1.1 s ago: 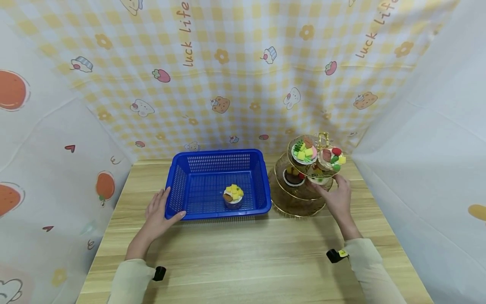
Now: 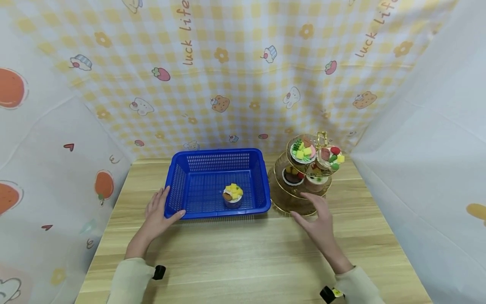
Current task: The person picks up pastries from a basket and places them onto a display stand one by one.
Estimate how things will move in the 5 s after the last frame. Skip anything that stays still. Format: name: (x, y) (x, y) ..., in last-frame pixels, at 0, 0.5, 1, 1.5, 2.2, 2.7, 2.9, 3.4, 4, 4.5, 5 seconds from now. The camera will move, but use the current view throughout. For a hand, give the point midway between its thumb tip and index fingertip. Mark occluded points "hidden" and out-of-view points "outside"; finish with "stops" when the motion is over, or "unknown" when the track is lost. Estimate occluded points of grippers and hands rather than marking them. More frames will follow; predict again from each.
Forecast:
cupcake with yellow fruit topping: (232, 195) (232, 195) (232, 195) (231, 195) (232, 196) (231, 195) (231, 196) (225, 186) (235, 176) (263, 185) (282, 204)
right hand: (295, 204) (243, 191) (228, 190) (228, 196) (228, 194) (228, 195) (227, 195) (224, 186) (232, 175) (262, 185) (280, 205)

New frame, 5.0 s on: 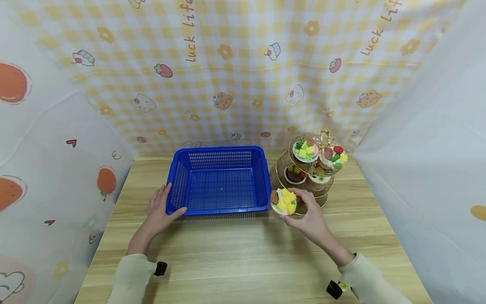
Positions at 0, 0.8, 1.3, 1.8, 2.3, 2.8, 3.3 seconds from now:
cupcake with yellow fruit topping: (283, 203) (287, 214) (288, 207) (288, 204) (289, 200) (290, 195) (289, 196)
right hand: (282, 204) (289, 215) (290, 207) (290, 204) (290, 201) stops

